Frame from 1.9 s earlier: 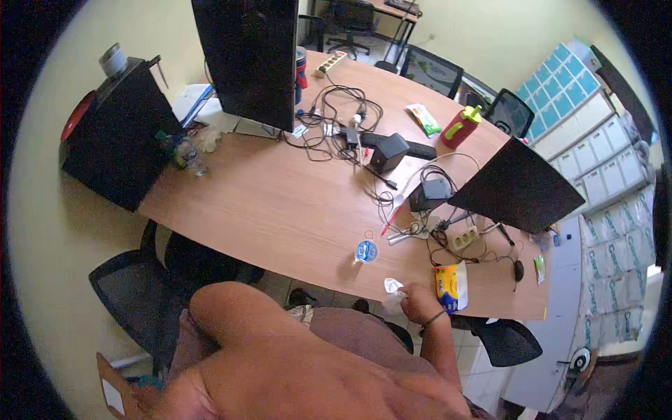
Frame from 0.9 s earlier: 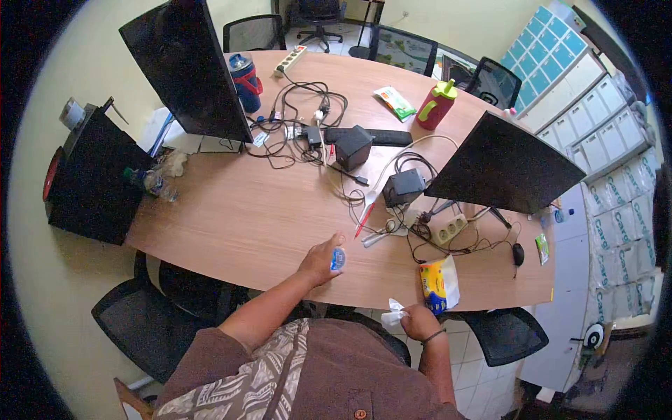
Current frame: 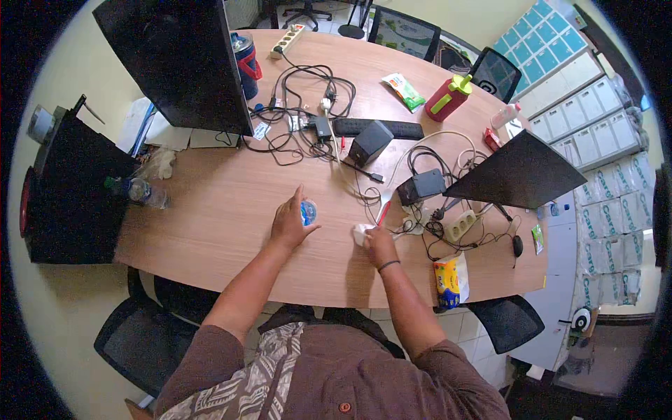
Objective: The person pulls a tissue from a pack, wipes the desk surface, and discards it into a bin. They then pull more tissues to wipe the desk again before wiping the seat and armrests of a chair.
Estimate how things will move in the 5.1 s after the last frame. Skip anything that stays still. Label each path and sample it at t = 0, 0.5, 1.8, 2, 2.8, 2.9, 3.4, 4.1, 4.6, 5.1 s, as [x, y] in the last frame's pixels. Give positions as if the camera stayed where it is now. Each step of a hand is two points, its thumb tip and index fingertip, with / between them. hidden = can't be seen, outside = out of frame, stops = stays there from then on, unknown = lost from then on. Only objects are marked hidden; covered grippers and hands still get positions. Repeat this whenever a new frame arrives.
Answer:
crumpled white tissue: [362, 233] [358, 248] [382, 277] [350, 246] [382, 269] [371, 261] [358, 258] [346, 268] [366, 236] [388, 267]
plastic water cup with blue lid: [307, 213] [302, 213] [302, 212] [302, 213] [348, 205] [354, 207] stops
left hand: [317, 225]/[299, 182] [314, 228]/[293, 184] [290, 250]/[268, 221] [304, 233]/[284, 198] [354, 217]/[347, 180] [359, 218]/[352, 181] [315, 236]/[298, 206] [280, 277]/[273, 257] [261, 271]/[252, 253] [259, 271]/[252, 257]
right hand: [366, 237]/[367, 233] [358, 251]/[361, 249] [382, 284]/[380, 273] [352, 256]/[347, 245] [381, 278]/[384, 268] [370, 272]/[372, 262] [362, 270]/[363, 253] [352, 275]/[353, 266] [370, 240]/[372, 238] [390, 269]/[391, 264]

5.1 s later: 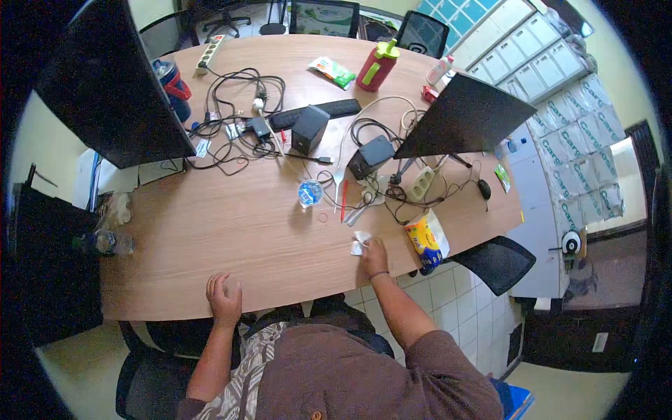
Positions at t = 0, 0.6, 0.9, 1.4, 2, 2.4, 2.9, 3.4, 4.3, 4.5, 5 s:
crumpled white tissue: [360, 243] [401, 261] [378, 267] [369, 265] [328, 268] [309, 263] [296, 296] [327, 266] [353, 308] [322, 305] [209, 270]
left hand: [237, 284]/[226, 272] [275, 299]/[269, 292] [306, 329]/[298, 323] [298, 390]/[295, 392] [271, 365]/[263, 364] [266, 378]/[264, 374] [249, 371]/[254, 376] [253, 347]/[248, 345] [352, 313]/[352, 304] [318, 304]/[319, 296] [210, 273]/[207, 266]
right hand: [363, 244]/[362, 239] [401, 266]/[402, 258] [387, 268]/[383, 258] [373, 267]/[368, 260] [335, 263]/[325, 256] [310, 262]/[310, 257] [296, 292]/[296, 288] [325, 265]/[322, 263] [348, 294]/[343, 299] [335, 296]/[332, 298] [253, 185]/[258, 176]

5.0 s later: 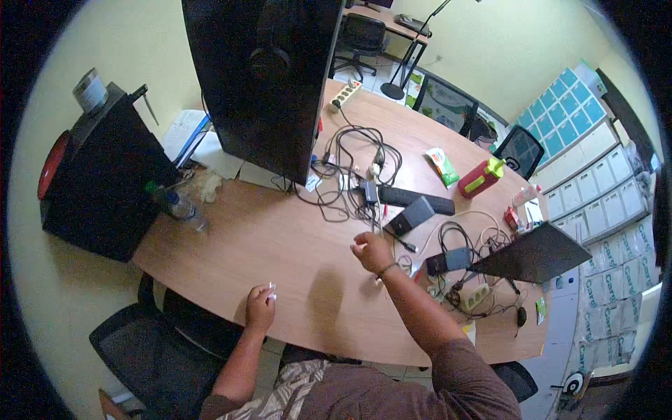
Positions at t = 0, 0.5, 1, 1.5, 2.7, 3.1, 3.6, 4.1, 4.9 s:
crumpled white tissue: [272, 292] [273, 279] [333, 198] [340, 197] [322, 204] [338, 178] [332, 186] [333, 188] [335, 191]
tangled black cables: [338, 195] [338, 195] [338, 195] [338, 195] [333, 176] [337, 164] [338, 167] stops
left hand: [272, 295]/[272, 287] [272, 280]/[272, 272] [331, 197]/[330, 194] [338, 194]/[342, 192] [319, 199]/[320, 200] [336, 175]/[335, 178] [332, 187]/[328, 190] [331, 177]/[323, 179] [337, 191]/[331, 194]
right hand: [352, 245]/[358, 239] [338, 205]/[341, 202] [326, 290]/[327, 288] [345, 298]/[347, 296] [335, 193]/[339, 193] [341, 183]/[350, 181] [345, 187]/[351, 187] [349, 187]/[356, 186] [350, 191]/[356, 190]

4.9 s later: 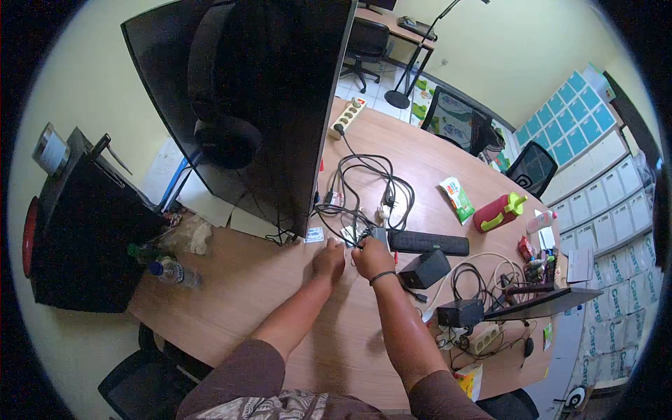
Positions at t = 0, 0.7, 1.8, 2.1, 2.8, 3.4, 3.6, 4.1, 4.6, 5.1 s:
crumpled white tissue: [339, 241] [314, 230] hidden hidden hidden [331, 259] hidden hidden hidden [360, 316]
tangled black cables: [342, 223] [342, 222] [344, 229] [343, 229] [342, 225] [342, 226] [343, 227] [348, 238] stops
left hand: [341, 243]/[335, 243] [322, 233]/[317, 230] [323, 245]/[319, 242] [326, 242]/[321, 239] [345, 261]/[344, 261] [344, 263]/[341, 263] [343, 275]/[341, 277] [330, 288]/[331, 284] [340, 250]/[339, 249] [360, 319]/[362, 317]
right hand: [356, 248]/[363, 246] [353, 253]/[360, 251] [354, 260]/[361, 258] [353, 260]/[359, 258] [356, 256]/[361, 254] [354, 256]/[359, 255] [355, 257]/[359, 255] [350, 301]/[355, 293] [380, 395]/[385, 389] [415, 409]/[419, 404]

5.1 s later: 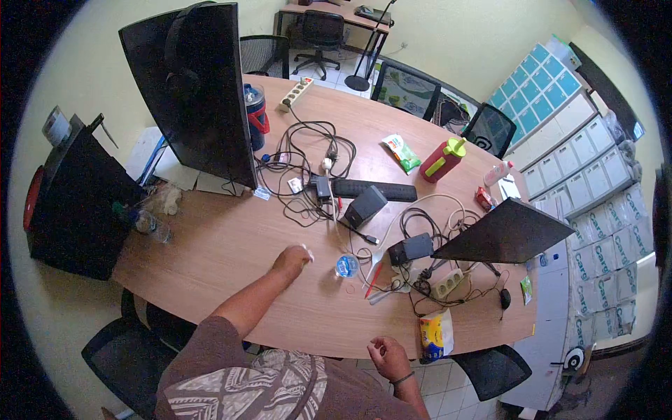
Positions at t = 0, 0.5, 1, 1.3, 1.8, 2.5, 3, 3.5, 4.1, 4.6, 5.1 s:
crumpled white tissue: [308, 254] hidden hidden hidden [322, 253] [336, 238] [321, 228] [306, 217] [327, 231] [322, 231] [316, 231]
left hand: [307, 257]/[311, 255] [295, 207]/[293, 204] [291, 191]/[290, 189] [294, 212]/[293, 211] [316, 247]/[316, 247] [333, 239]/[335, 239] [350, 240]/[348, 239] [307, 217]/[307, 215] [324, 235]/[327, 233] [342, 242]/[347, 238] [314, 236]/[315, 234]
right hand: [369, 346]/[374, 341] [382, 357]/[387, 354] [369, 361]/[375, 358] [366, 363]/[373, 359] [357, 364]/[363, 359] [353, 362]/[361, 359] [349, 360]/[358, 357] [351, 359]/[360, 355] [367, 369]/[375, 364] [396, 377]/[402, 372] [389, 376]/[395, 372]

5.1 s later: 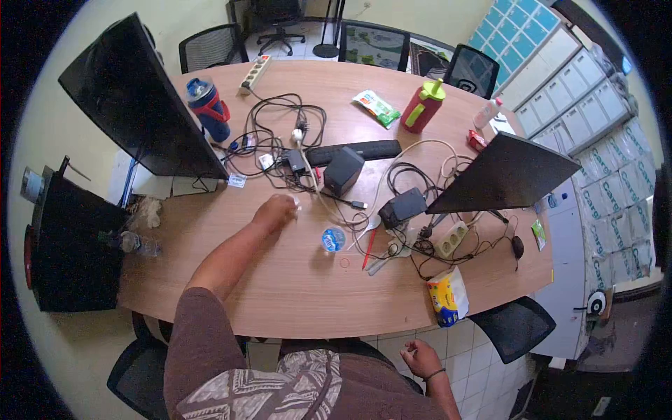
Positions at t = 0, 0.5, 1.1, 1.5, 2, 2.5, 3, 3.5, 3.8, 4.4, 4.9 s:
crumpled white tissue: [296, 208] [295, 203] [293, 196] [297, 231] [307, 233] [286, 191] [273, 206] [302, 257] [269, 194] [281, 214] [307, 274]
left hand: [294, 214]/[296, 211] [327, 226]/[333, 223] [291, 194]/[294, 190] [291, 226]/[295, 225] [301, 228]/[303, 228] [282, 190]/[282, 186] [270, 205]/[273, 205] [297, 257]/[302, 255] [270, 193]/[270, 188] [276, 215]/[278, 216] [301, 273]/[302, 272]
right hand: [401, 351]/[408, 345] [372, 353]/[381, 347] [368, 348]/[377, 341] [368, 345]/[378, 338] [392, 349]/[401, 342] [418, 349]/[426, 342] [376, 360]/[386, 354] [376, 354]/[385, 348] [375, 358]/[385, 352] [370, 362]/[380, 356] [400, 365]/[409, 360]

